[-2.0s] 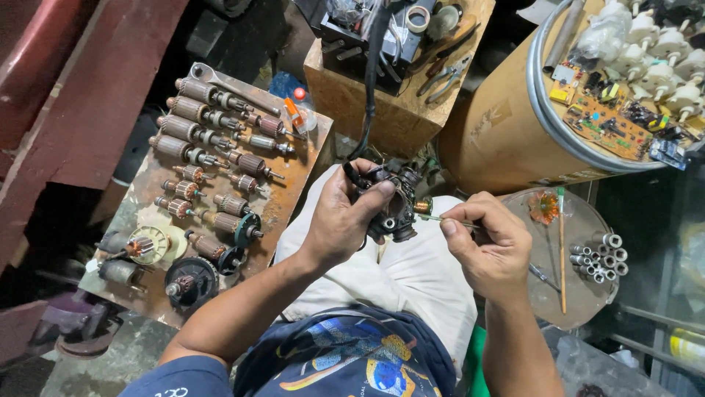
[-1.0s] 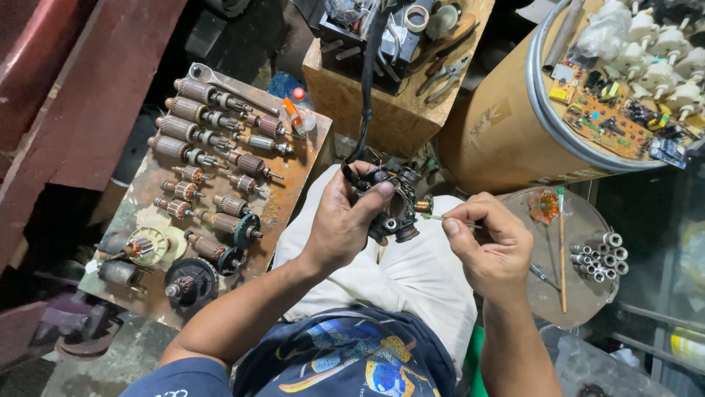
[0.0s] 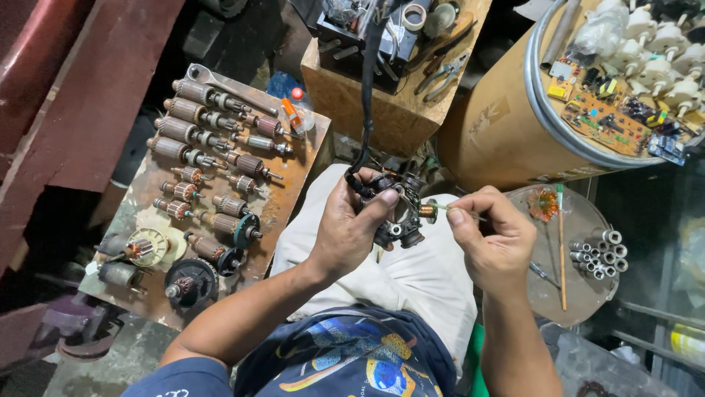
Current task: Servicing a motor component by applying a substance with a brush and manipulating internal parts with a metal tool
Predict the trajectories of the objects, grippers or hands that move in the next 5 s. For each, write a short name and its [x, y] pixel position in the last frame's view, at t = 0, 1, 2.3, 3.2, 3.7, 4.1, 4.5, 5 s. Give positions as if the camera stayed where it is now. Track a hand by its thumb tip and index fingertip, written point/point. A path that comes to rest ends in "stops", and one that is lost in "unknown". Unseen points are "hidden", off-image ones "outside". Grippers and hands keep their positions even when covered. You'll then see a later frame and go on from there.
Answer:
right hand: [451, 210]/[451, 209] [449, 205]/[447, 203] [446, 219]/[443, 220] [450, 215]/[447, 220] [447, 205]/[445, 209] [445, 205]/[444, 210] [443, 204]/[442, 210] [438, 216]/[437, 221]

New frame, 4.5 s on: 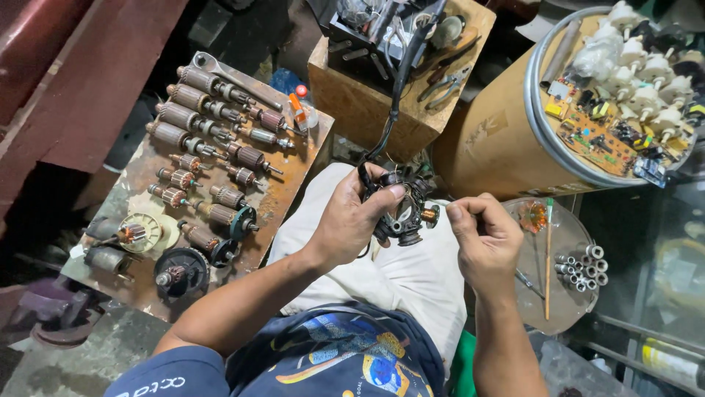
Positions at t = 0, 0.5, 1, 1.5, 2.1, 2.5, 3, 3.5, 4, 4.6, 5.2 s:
thin pale green stick tool: [444, 204] [441, 216] [443, 206] [439, 218] [452, 223] [452, 223] [450, 208] [439, 225] [437, 242] [444, 219] [450, 226]
right hand: [451, 206]/[449, 211] [446, 217]/[444, 222] [450, 207]/[447, 213] [445, 220]/[444, 229] [459, 225]/[456, 229] [459, 226]/[454, 229] [459, 210]/[456, 216] [444, 229]/[444, 236] [443, 244]/[443, 248] [448, 221]/[449, 228] [457, 227]/[455, 233]

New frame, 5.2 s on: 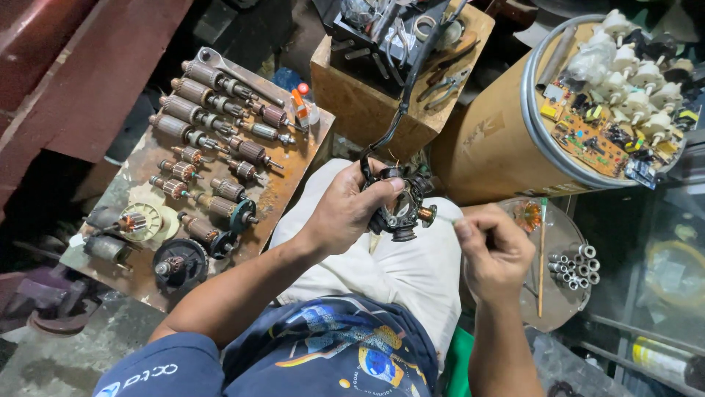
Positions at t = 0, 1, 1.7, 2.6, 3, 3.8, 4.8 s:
thin pale green stick tool: [451, 221] [433, 229] [439, 224] [441, 236] [447, 230] [443, 236] [442, 216]
right hand: [457, 222]/[455, 227] [438, 231]/[441, 241] [444, 227]/[444, 234] [447, 238]/[447, 246] [456, 231]/[455, 236] [451, 238]/[450, 244] [447, 219]/[447, 228]

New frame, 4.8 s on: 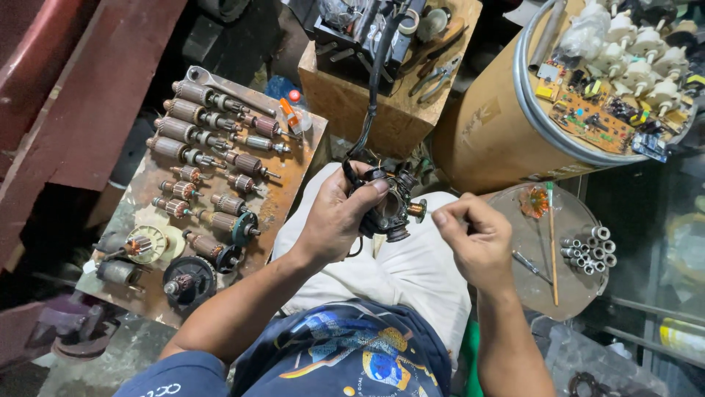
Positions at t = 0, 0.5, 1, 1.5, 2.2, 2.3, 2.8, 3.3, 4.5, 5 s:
thin pale green stick tool: [431, 213] [430, 232] [444, 209] [436, 205] [438, 204] [434, 215] [426, 238] [438, 230] [433, 235] [438, 205]
right hand: [436, 215]/[437, 224] [437, 235]/[437, 240] [454, 212]/[451, 216] [445, 208]/[444, 216] [452, 208]/[450, 213] [438, 216]/[440, 224] [433, 239]/[436, 248] [447, 232]/[448, 236] [442, 237]/[444, 241] [448, 211]/[447, 218]

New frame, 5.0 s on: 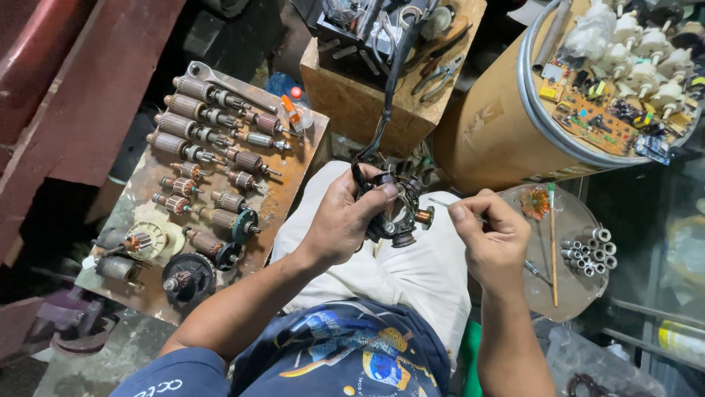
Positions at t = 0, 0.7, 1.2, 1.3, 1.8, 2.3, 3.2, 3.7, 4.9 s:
thin pale green stick tool: [444, 204] [445, 225] [441, 204] [434, 226] [440, 227] [441, 212] [439, 215] [429, 222] [428, 219]
right hand: [454, 211]/[453, 217] [456, 227]/[455, 230] [453, 208]/[451, 214] [438, 229]/[442, 238] [450, 230]/[450, 235] [450, 215]/[448, 219] [449, 216]/[446, 223] [436, 223]/[435, 229] [436, 219]/[433, 224]

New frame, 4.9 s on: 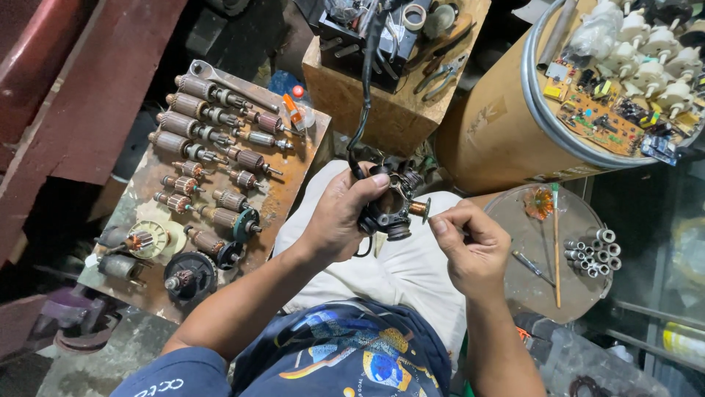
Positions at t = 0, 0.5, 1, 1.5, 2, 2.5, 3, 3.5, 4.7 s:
black motor stator with copper coil and cable: [389, 203] [391, 205] [397, 219] [386, 209] [389, 203] [393, 214] [389, 206] [394, 213] [393, 203]
left hand: [382, 179]/[383, 179] [395, 197]/[388, 184] [399, 196]/[396, 196] [387, 183]/[392, 188] [384, 180]/[383, 178] [399, 198]/[392, 188] [387, 183]/[387, 180] [401, 197]/[394, 184] [390, 182]/[388, 177]
right hand: [435, 219]/[432, 224] [438, 224]/[438, 229] [443, 221]/[442, 231] [434, 214]/[431, 220] [431, 226]/[429, 230] [438, 220]/[440, 227] [433, 223]/[431, 230] [448, 215]/[446, 226] [442, 226]/[440, 237]

